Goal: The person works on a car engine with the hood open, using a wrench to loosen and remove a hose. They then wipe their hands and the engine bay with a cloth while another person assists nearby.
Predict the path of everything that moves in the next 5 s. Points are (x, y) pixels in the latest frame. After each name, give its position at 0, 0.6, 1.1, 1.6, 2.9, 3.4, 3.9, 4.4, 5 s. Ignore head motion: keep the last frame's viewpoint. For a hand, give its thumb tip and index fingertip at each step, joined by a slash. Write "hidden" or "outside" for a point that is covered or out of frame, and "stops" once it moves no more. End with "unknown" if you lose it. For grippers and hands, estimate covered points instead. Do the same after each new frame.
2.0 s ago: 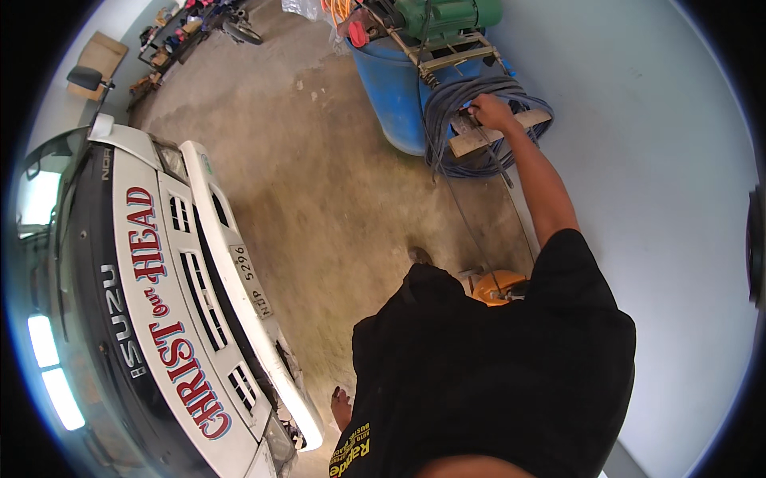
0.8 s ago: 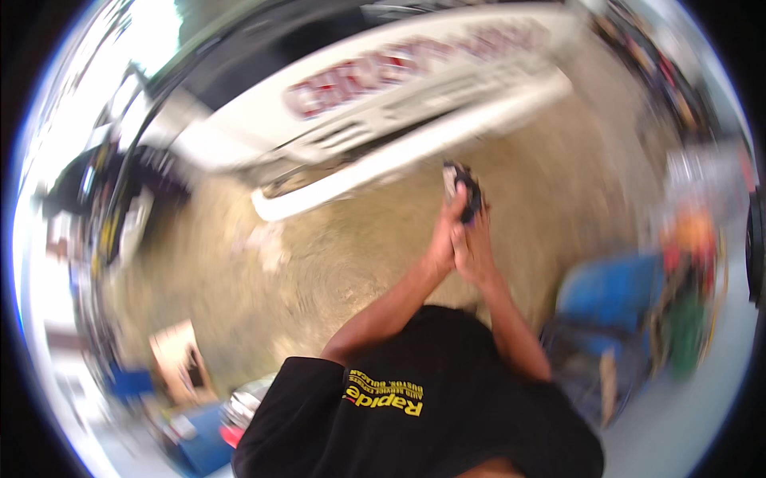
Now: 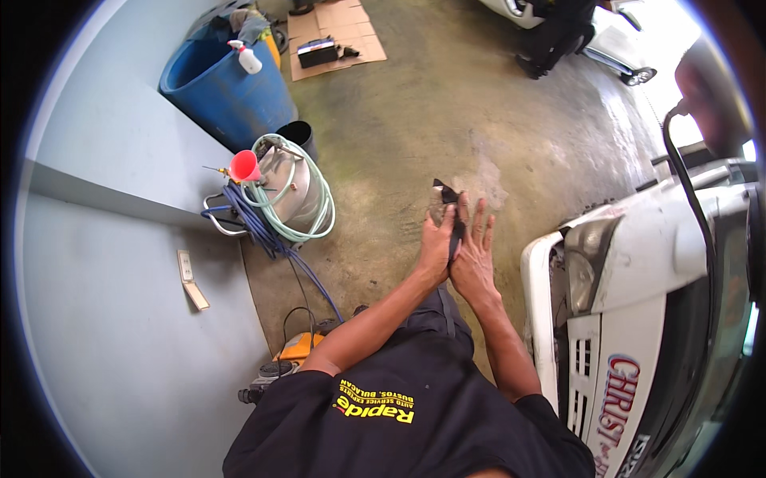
dirty pink and black rag: (448, 215) (372, 47) outside outside outside outside outside outside outside
left hand: (449, 204)/(453, 199) (346, 38)/(367, 34) outside outside outside outside outside outside outside
right hand: (451, 247)/(455, 205) (450, 27)/(414, 30) outside outside outside outside outside outside outside

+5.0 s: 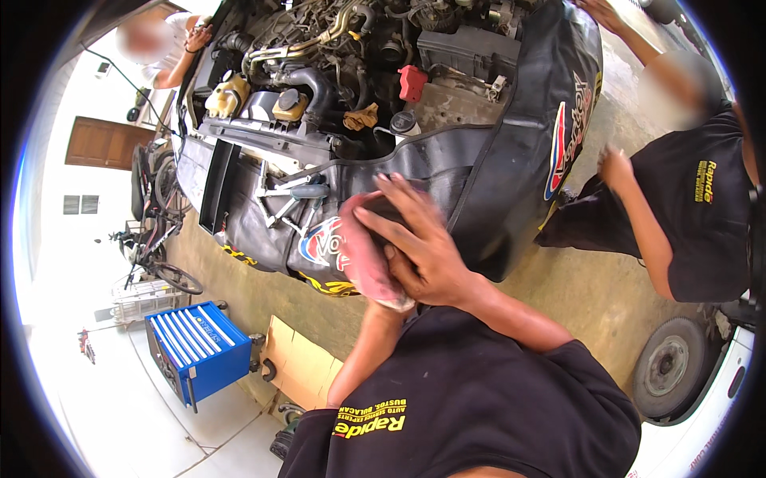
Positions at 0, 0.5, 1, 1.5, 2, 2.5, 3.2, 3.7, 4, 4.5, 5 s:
dirty pink and black rag: (375, 245) (366, 221) (412, 160) (427, 175) (411, 175) (416, 257) (400, 230) (337, 186) (411, 192) (344, 196) hidden
left hand: (338, 233)/(362, 196) (358, 214)/(387, 192) (371, 161)/(426, 142) (402, 148)/(434, 135) (354, 155)/(413, 136) (387, 214)/(428, 188) (370, 198)/(399, 198) (297, 168)/(339, 136) (434, 181)/(375, 132) (332, 156)/(358, 146) (309, 229)/(322, 203)
right hand: (391, 246)/(364, 214) (373, 234)/(350, 203) (424, 203)/(389, 178) (436, 193)/(411, 144) (427, 221)/(426, 171) (406, 275)/(394, 198) (394, 245)/(384, 191) (482, 200)/(431, 123) (505, 167)/(415, 109) (367, 281)/(362, 186) (327, 258)/(318, 249)

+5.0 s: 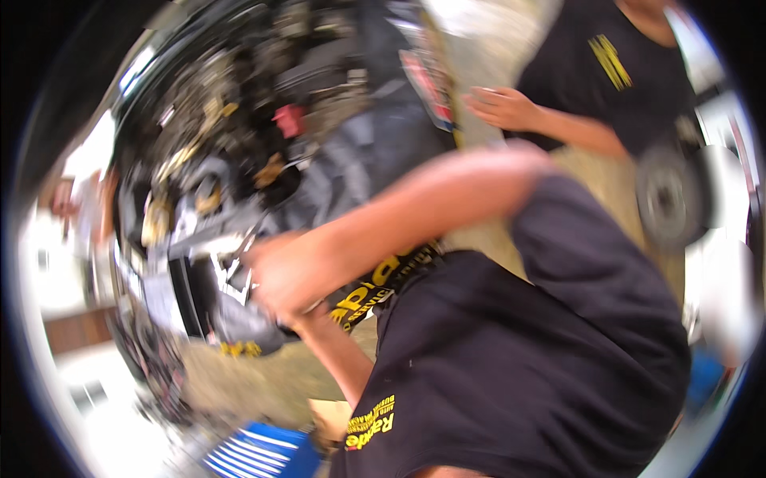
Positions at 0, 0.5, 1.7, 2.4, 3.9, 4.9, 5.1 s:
dirty pink and black rag: hidden hidden (400, 142) (319, 53) (286, 71) (290, 82) (290, 80)
left hand: (266, 277)/(265, 250) (208, 330)/(204, 302) (374, 138)/(378, 128) (306, 57)/(324, 50) (281, 71)/(294, 78) (291, 77)/(303, 69) (292, 74)/(306, 66)
right hand: (292, 290)/(282, 287) (212, 454)/(198, 444) (404, 168)/(367, 135) (361, 42)/(325, 61) (283, 46)/(319, 74) (320, 68)/(307, 71) (319, 66)/(301, 71)

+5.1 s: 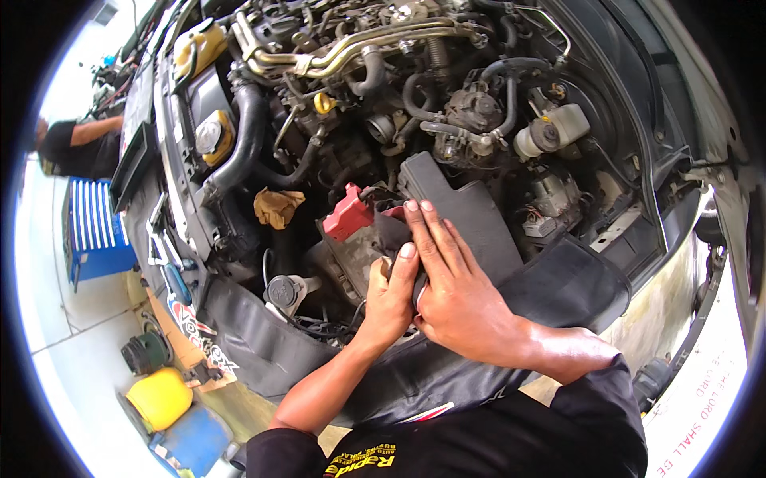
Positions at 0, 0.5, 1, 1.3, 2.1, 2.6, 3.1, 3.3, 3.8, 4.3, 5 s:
dirty pink and black rag: (395, 237) (420, 239) (452, 258) (450, 232) (406, 168) (390, 201) (415, 214) (417, 217) (419, 261) (497, 204) (421, 247)
left hand: (405, 243)/(431, 256) (420, 240)/(413, 265) (472, 265)/(442, 246) (449, 248)/(441, 218) (370, 240)/(450, 183) (382, 192)/(420, 174) (410, 197)/(443, 193) (413, 205)/(458, 204) (418, 244)/(460, 262) (429, 245)/(497, 235) (433, 214)/(442, 205)
right hand: (425, 294)/(419, 252) (451, 266)/(425, 223) (454, 35)/(436, 4) (444, 51)/(415, 15) (419, 159)/(418, 154) (405, 264)/(388, 197) (420, 270)/(395, 211) (421, 274)/(395, 183) (418, 302)/(400, 242) (461, 219)/(475, 180) (425, 287)/(404, 213)

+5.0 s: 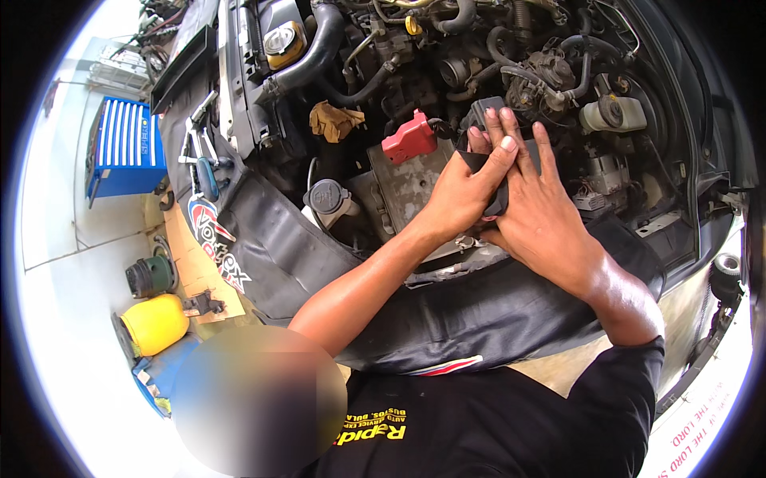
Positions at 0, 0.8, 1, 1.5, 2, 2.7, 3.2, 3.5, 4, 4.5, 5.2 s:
dirty pink and black rag: (488, 179) (524, 145) (511, 155) (436, 121) (509, 152) (486, 162) (446, 122) (495, 138) (476, 157) (497, 139) (416, 114)
left hand: (510, 145)/(513, 148) (474, 132)/(529, 106) (499, 138)/(503, 141) (397, 95)/(436, 112) (538, 245)/(537, 156) (489, 172)/(486, 162) (420, 101)/(458, 96) (491, 136)/(515, 125) (461, 137)/(483, 132) (522, 208)/(492, 118) (379, 92)/(430, 100)
right hand: (482, 224)/(482, 138) (556, 117)/(471, 142) (535, 118)/(459, 146) (536, 105)/(447, 148) (555, 107)/(474, 116) (487, 172)/(462, 199) (488, 185)/(466, 147) (497, 186)/(494, 125) (491, 203)/(486, 155) (512, 170)/(467, 166) (564, 95)/(448, 141)

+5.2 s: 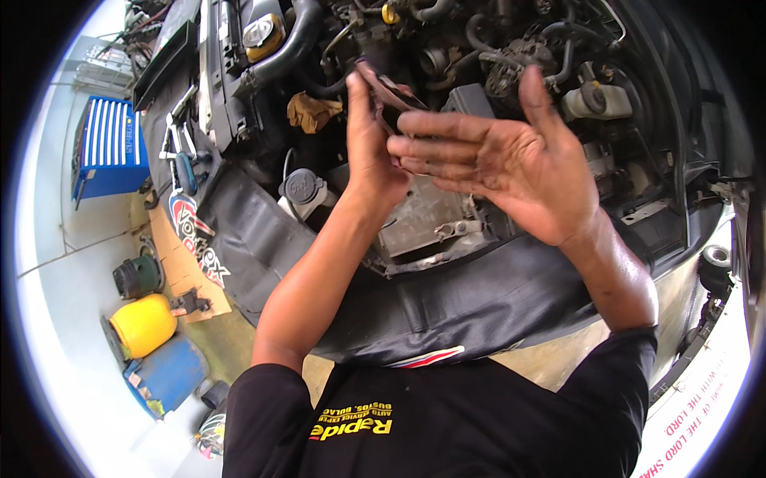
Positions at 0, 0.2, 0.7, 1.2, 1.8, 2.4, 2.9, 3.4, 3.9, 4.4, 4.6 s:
dirty pink and black rag: (389, 102) (448, 118) (567, 102) (457, 211) (518, 245) (520, 245) (524, 247) (520, 238) stops
left hand: (352, 80)/(404, 87) (387, 86)/(453, 77) (454, 141)/(522, 152) (416, 109)/(485, 115) (450, 121)/(465, 136) (445, 128)/(450, 145) (447, 132)/(452, 149) (451, 131)/(459, 149) (458, 126)/(467, 144) stops
right hand: (538, 74)/(419, 125) (477, 130)/(456, 62) (563, 48)/(560, 87) (445, 199)/(462, 180) (457, 287)/(477, 268) (447, 293)/(479, 276) (447, 294)/(478, 278) (451, 287)/(485, 273) (456, 288)/(490, 267) (461, 291)/(486, 269) (452, 290)/(484, 271)

